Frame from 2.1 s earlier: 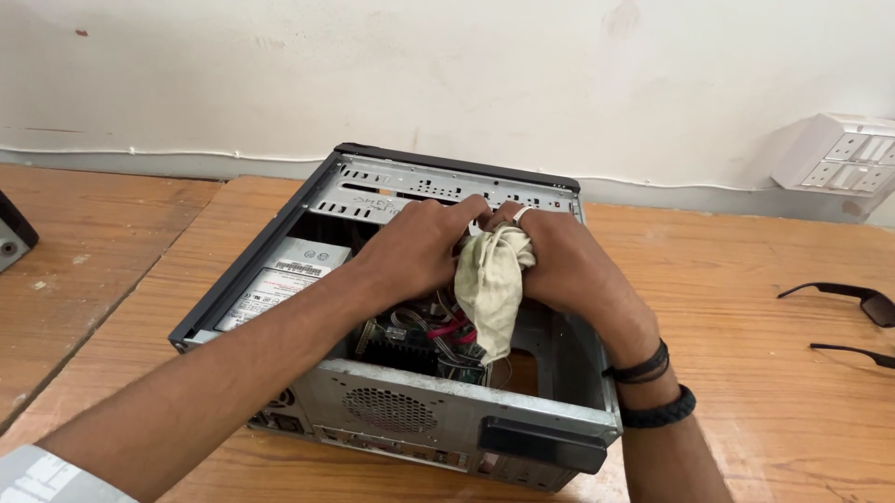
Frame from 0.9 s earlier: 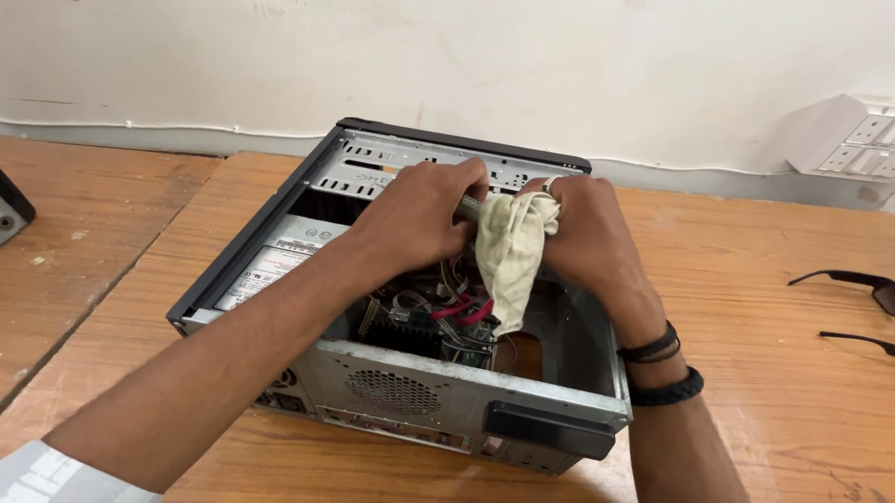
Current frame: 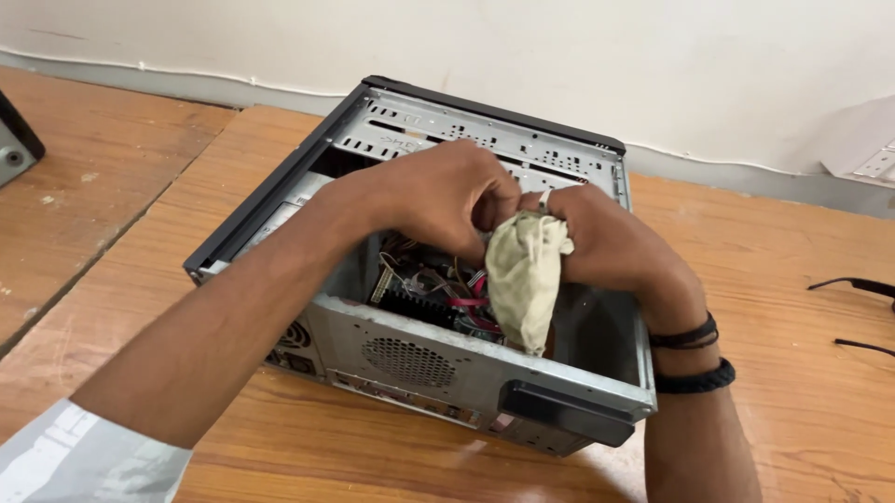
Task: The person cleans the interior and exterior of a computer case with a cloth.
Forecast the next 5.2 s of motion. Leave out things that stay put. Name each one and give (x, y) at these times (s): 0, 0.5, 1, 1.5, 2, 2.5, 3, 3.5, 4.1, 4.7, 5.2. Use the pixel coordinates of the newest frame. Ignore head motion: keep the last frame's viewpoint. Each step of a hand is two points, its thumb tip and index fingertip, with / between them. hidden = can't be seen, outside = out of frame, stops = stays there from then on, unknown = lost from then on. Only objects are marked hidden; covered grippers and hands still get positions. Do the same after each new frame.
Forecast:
pale green cloth: (526, 275) (581, 194) (559, 222) (514, 233) (418, 154) (548, 182) (487, 134) (495, 144) (568, 184) (406, 117) (555, 227)
power cable bundle with white connector: (484, 240) (458, 300) (457, 290) stops
left hand: (477, 257)/(488, 242) (482, 281)/(477, 280) (501, 157)/(492, 139) (516, 214)/(565, 143) (397, 179)/(381, 163) (570, 192)/(555, 155) (504, 149)/(483, 124) (493, 149)/(479, 136) (580, 179)/(569, 171) (408, 124)/(394, 110) (592, 197)/(588, 172)
right hand: (526, 263)/(523, 242) (567, 192)/(575, 144) (580, 226)/(569, 191) (536, 233)/(522, 190) (555, 192)/(551, 177) (583, 188)/(584, 121) (583, 181)/(576, 141) (592, 193)/(575, 137) (586, 194)/(598, 121) (588, 184)/(594, 121) (583, 149)/(604, 128)

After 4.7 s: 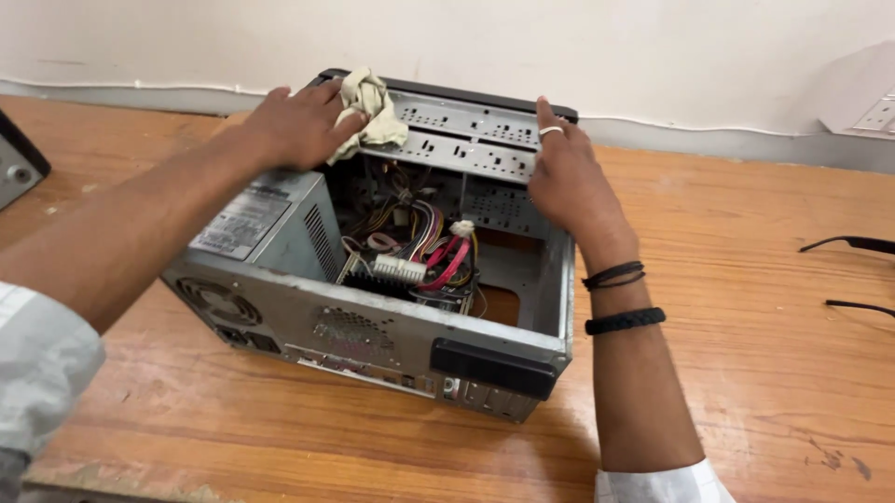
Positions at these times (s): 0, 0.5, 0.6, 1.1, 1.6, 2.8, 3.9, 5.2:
pale green cloth: (368, 112) (517, 208) (505, 182) (390, 125) (513, 168) (494, 155) (495, 262) (515, 259)
left hand: (367, 118)/(358, 106) (547, 174)/(548, 152) (529, 165)/(528, 142) (390, 129)/(375, 103) (543, 162)/(538, 126) (491, 155)/(483, 143) (438, 225)/(452, 230) (480, 268)/(480, 261)
right hand: (545, 163)/(546, 99) (528, 127)/(557, 105) (524, 129)/(549, 107) (506, 143)/(536, 121) (528, 122)/(563, 95) (515, 134)/(549, 105) (523, 205)/(516, 137) (517, 204)/(512, 155)

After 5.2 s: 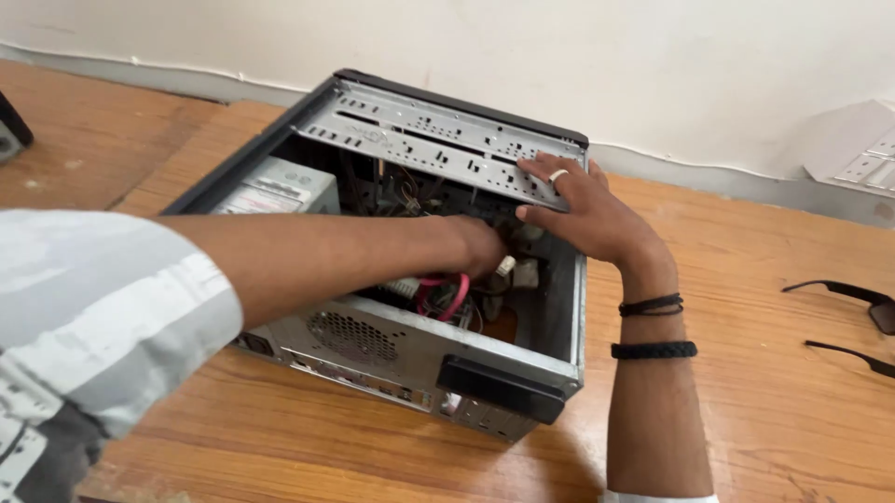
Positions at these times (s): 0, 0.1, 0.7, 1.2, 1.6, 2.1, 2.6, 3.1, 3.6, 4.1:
pale green cloth: (512, 268) (499, 271) (467, 250) (473, 232) (490, 257) (518, 296) (514, 214) (509, 109) (492, 170) (403, 125)
left hand: (477, 274)/(477, 267) (456, 273)/(466, 269) (425, 247)/(442, 239) (448, 233)/(449, 214) (469, 285)/(458, 266) (509, 282)/(546, 290) (462, 252)/(469, 249) (485, 96)/(516, 66) (494, 178)/(509, 178) (435, 112)/(404, 77)
right hand: (524, 214)/(521, 166) (523, 217)/(521, 169) (521, 214)/(520, 164) (518, 216)/(517, 163) (523, 217)/(520, 166) (521, 221)/(516, 165) (521, 216)/(517, 164) (527, 218)/(524, 172) (521, 220)/(538, 139) (519, 206)/(537, 150)

